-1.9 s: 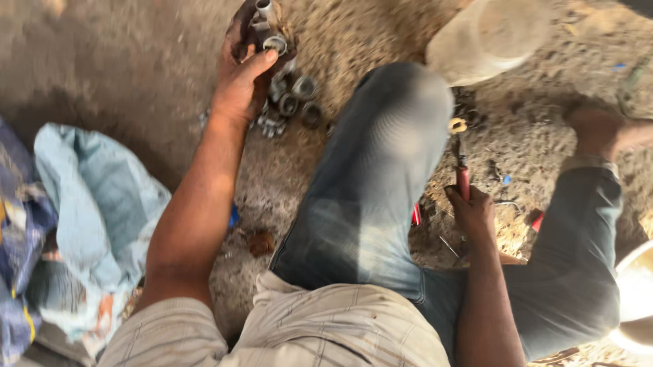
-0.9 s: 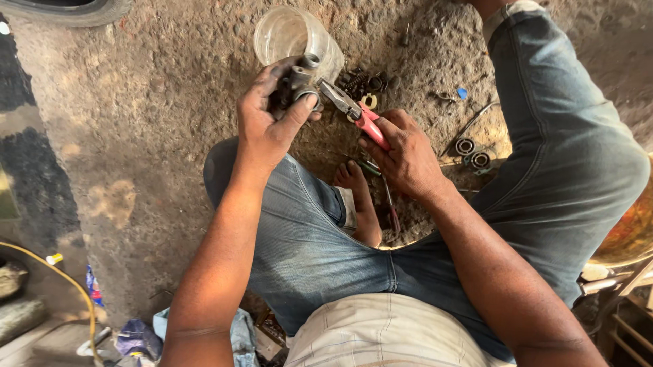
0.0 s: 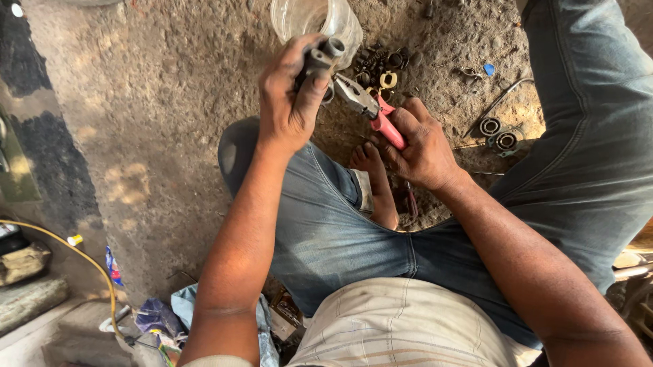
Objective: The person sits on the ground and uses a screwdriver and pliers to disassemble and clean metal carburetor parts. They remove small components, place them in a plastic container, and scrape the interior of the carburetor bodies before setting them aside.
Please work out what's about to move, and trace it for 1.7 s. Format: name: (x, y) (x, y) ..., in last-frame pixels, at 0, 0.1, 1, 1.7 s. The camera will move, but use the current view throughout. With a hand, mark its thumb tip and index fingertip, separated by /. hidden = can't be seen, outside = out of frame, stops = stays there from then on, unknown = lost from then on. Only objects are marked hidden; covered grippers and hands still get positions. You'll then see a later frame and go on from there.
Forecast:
red-handled pliers: (373, 112) (375, 112) (373, 115) (418, 73)
metal carburetor body: (319, 69) (319, 68) (323, 89) (242, 55)
left hand: (325, 76)/(324, 39) (329, 80)/(329, 40) (318, 89)/(329, 81) (198, 46)/(255, 37)
right hand: (374, 143)/(381, 117) (375, 141)/(381, 115) (385, 137)/(386, 123) (401, 110)/(408, 111)

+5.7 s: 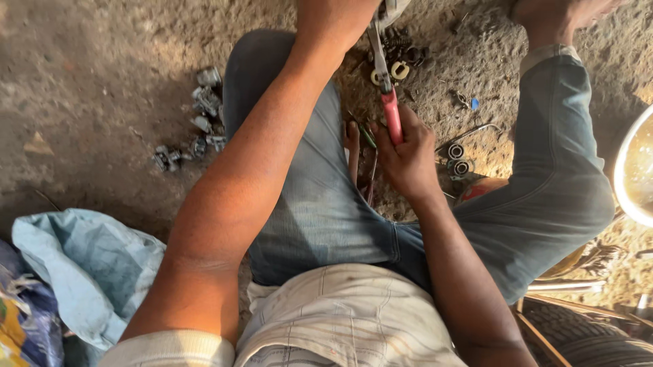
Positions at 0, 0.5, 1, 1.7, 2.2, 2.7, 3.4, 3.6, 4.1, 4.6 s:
red-handled pliers: (387, 92) (412, 97) (411, 96) (409, 102) (400, 114) (391, 130) (403, 125) (412, 126) (400, 120) (401, 117)
metal carburetor body: (380, 12) (393, 29) (424, 18) (437, 9) (433, 14) (446, 35) (454, 25) (451, 31) (416, 41) (417, 44)
left hand: outside outside/(396, 1) outside/(417, 11) (444, 14)/(427, 18) (447, 26)/(431, 26) (449, 15)/(445, 19) outside/(439, 5) (432, 21)/(441, 24) outside/(389, 23) (417, 14)/(395, 39)
right hand: (376, 125)/(388, 124) (395, 129)/(408, 132) (396, 132)/(404, 126) (390, 137)/(390, 131) (383, 158)/(373, 160) (396, 180)/(376, 180) (410, 166)/(383, 171) (419, 164)/(394, 179) (385, 165)/(375, 160) (391, 163)/(387, 153)

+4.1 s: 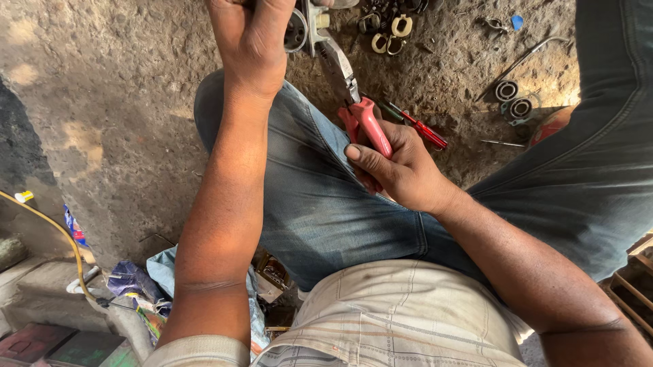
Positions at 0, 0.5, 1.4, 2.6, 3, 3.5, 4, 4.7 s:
red-handled pliers: (355, 100) (364, 93) (438, 27) (455, 41) (460, 36) (472, 30) (467, 30) (457, 19)
metal carburetor body: (304, 24) (306, 27) (240, 41) (127, 49) (220, 155) (228, 175) (228, 184) (228, 184)
left hand: outside/(288, 13) outside/(302, 25) outside (101, 42)/outside (234, 142)/(228, 150) (240, 173)/(228, 163) (269, 160)/(253, 150) (292, 131)/(262, 146)
right hand: (352, 153)/(347, 150) (367, 146)/(366, 134) (413, 75)/(428, 47) (456, 98)/(449, 64) (466, 89)/(459, 57) (472, 81)/(470, 61) (468, 80)/(468, 59) (463, 70)/(461, 43)

